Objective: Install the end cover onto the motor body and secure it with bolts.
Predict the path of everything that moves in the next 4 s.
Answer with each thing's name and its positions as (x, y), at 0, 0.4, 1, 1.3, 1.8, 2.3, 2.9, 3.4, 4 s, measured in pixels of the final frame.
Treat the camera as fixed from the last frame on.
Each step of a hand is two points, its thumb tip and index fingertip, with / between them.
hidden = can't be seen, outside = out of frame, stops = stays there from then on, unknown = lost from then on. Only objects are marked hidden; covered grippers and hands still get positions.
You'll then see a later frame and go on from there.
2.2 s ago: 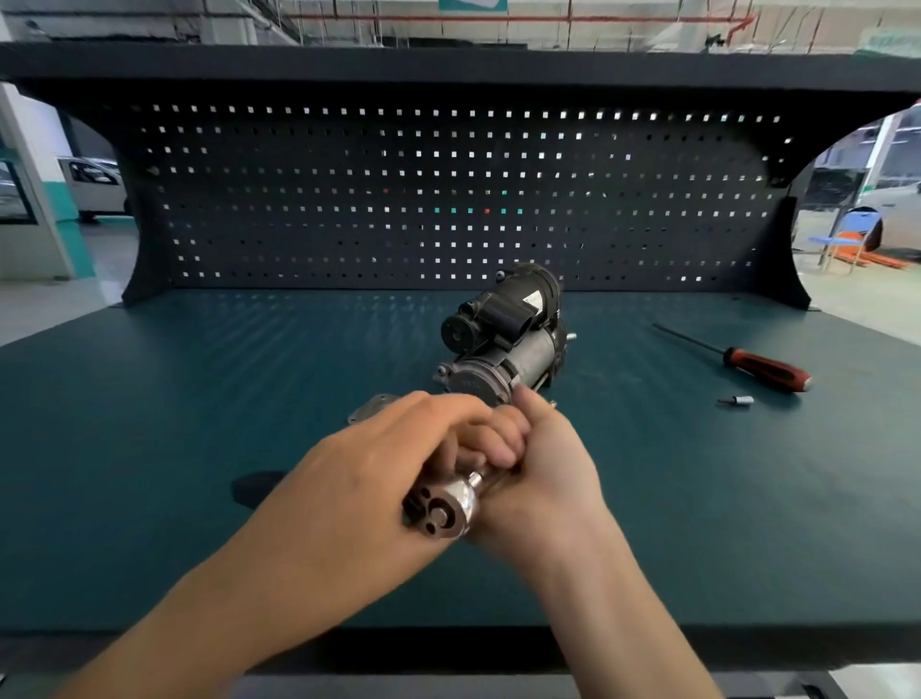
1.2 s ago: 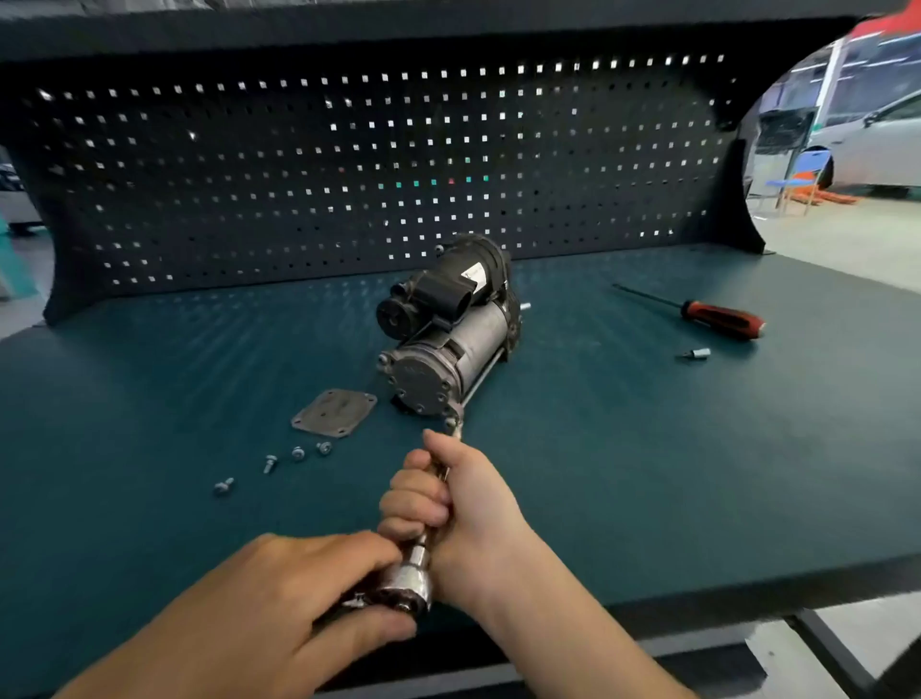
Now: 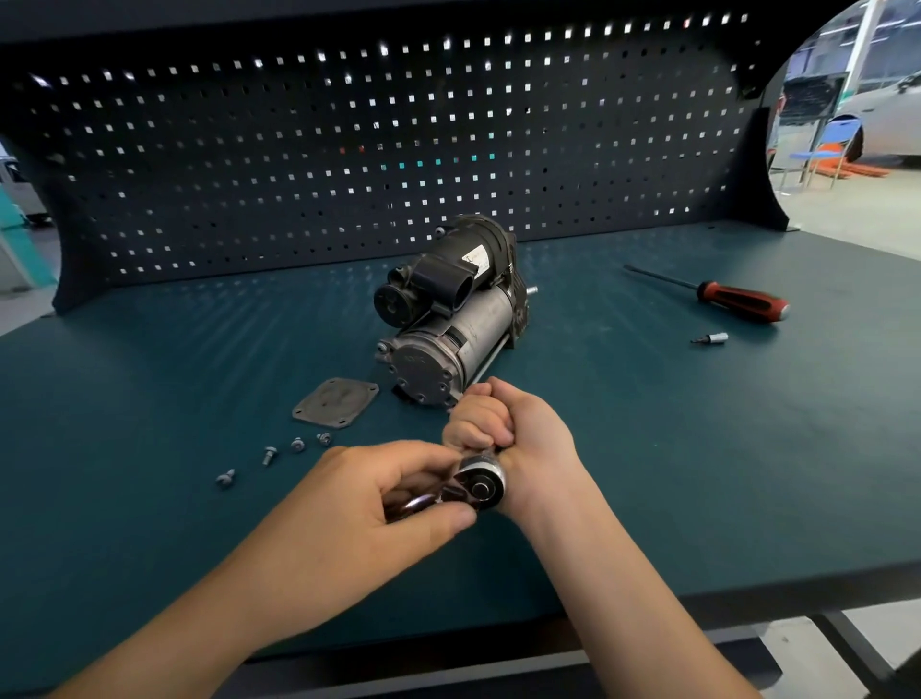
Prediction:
ratchet wrench with black grip and extension bar: (479, 483) (478, 489) (375, 569) (363, 558) (359, 549) (365, 546) (358, 540) (386, 528) (347, 520)
left hand: (476, 522)/(504, 450) (450, 501)/(489, 492) (324, 640)/(372, 600) (323, 584)/(361, 558) (325, 560)/(362, 543) (319, 539)/(310, 519) (322, 488)/(350, 491) (384, 569)/(398, 551) (340, 459)/(371, 473)
right hand: (480, 375)/(490, 391) (481, 372)/(488, 391) (406, 451)/(392, 441) (409, 455)/(394, 445) (413, 457)/(398, 445) (416, 450)/(412, 436) (413, 447)/(409, 432) (419, 443)/(404, 440) (422, 419)/(404, 428)

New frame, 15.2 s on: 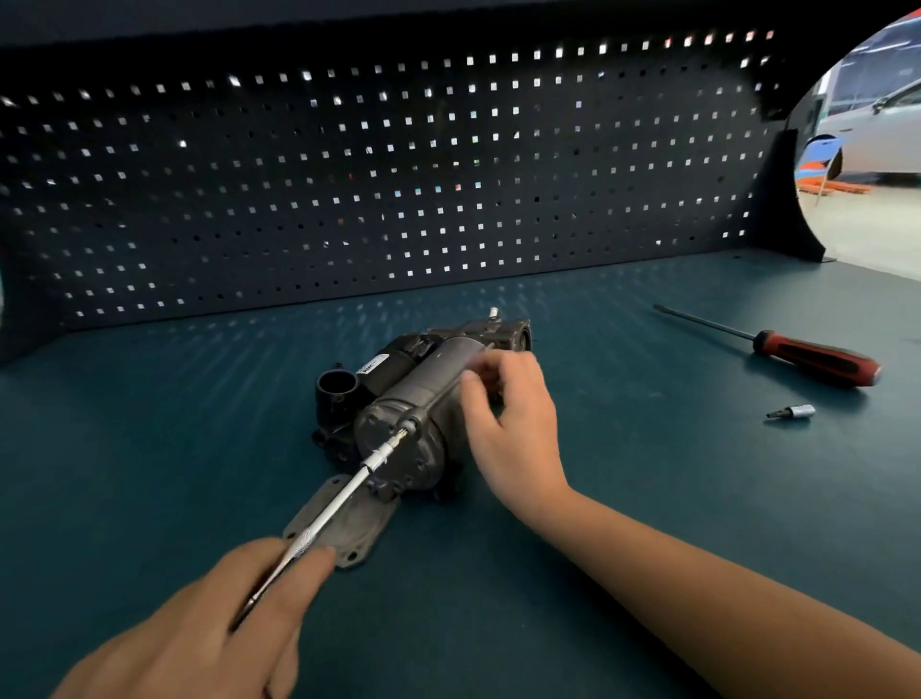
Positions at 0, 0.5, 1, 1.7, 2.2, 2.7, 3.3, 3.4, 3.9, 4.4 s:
ratchet wrench with black grip and extension bar: hidden (282, 598) (247, 615) (292, 568) (241, 578) (264, 629) (267, 606) (351, 610) (262, 603) (234, 607)
right hand: (463, 373)/(454, 381) (339, 444)/(327, 499) (354, 432)/(337, 477) (364, 435)/(361, 501) (363, 429)/(347, 489) (361, 437)/(338, 488) (362, 437)/(336, 482) (364, 431)/(352, 506) (363, 425)/(345, 483) (363, 434)/(338, 470)

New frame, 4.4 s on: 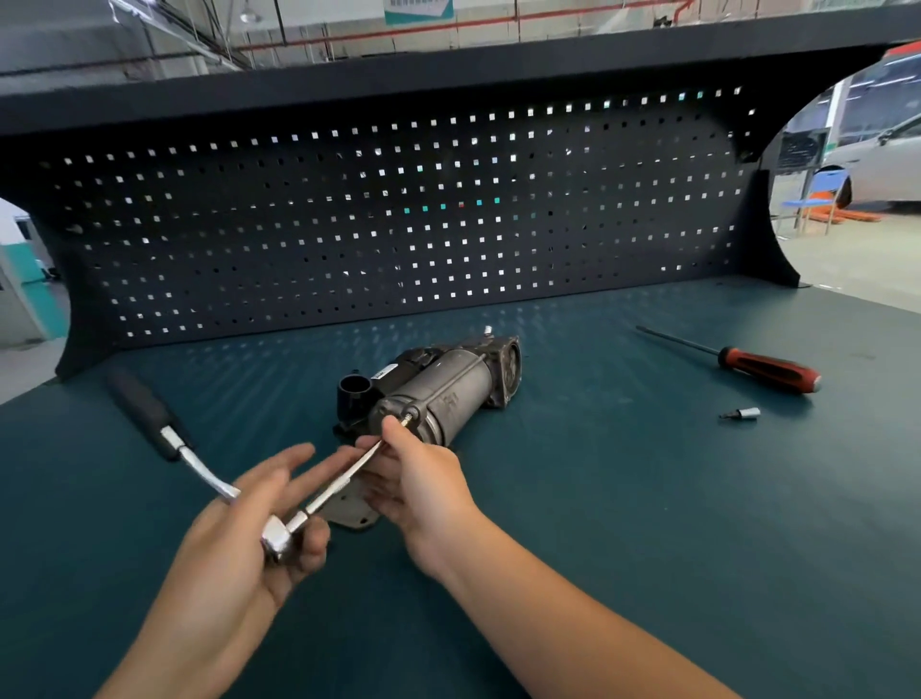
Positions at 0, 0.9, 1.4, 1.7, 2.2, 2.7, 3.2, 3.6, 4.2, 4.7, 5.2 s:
ratchet wrench with black grip and extension bar: (278, 536) (330, 562) (324, 528) (311, 536) (343, 536) (287, 540) (311, 508) (308, 535) (290, 531) (321, 503) (299, 488)
left hand: (288, 457)/(319, 441) (363, 531)/(404, 496) (350, 509)/(363, 479) (331, 470)/(344, 431) (362, 578)/(418, 478) (333, 473)/(376, 455) (337, 471)/(345, 439) (329, 496)/(360, 452) (330, 481)/(363, 457) (335, 470)/(355, 398) (322, 468)/(345, 440)
right hand: (375, 418)/(355, 444) (366, 428)/(363, 457) (368, 419)/(381, 466) (372, 423)/(369, 453) (360, 415)/(368, 461) (379, 420)/(358, 453) (379, 420)/(380, 458) (385, 420)/(366, 460) (377, 416)/(370, 463) (382, 426)/(376, 455) (383, 427)/(369, 449)

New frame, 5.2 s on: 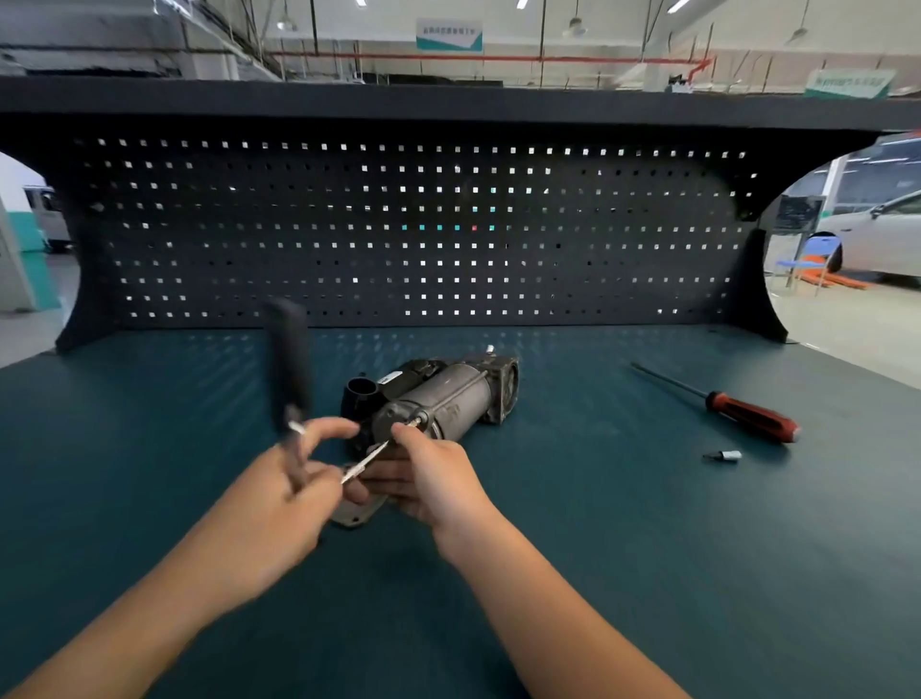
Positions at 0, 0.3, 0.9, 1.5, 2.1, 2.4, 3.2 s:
ratchet wrench with black grip and extension bar: (302, 478) (344, 497) (351, 550) (303, 495) (318, 505) (295, 535) (332, 517)
gray and black compressor motor assembly: (432, 399) (432, 399) (432, 399) (432, 399) (432, 399) (432, 399) (425, 427)
left hand: (328, 461)/(353, 437) (367, 500)/(391, 441) (299, 638)/(378, 552) (331, 474)/(356, 446) (351, 504)/(406, 476) (357, 509)/(354, 454) (354, 506)/(399, 516)
right hand: (386, 430)/(370, 450) (390, 433)/(365, 452) (400, 444)/(377, 453) (394, 430)/(371, 449) (391, 433)/(377, 457) (387, 444)/(373, 475) (342, 425)/(357, 390)

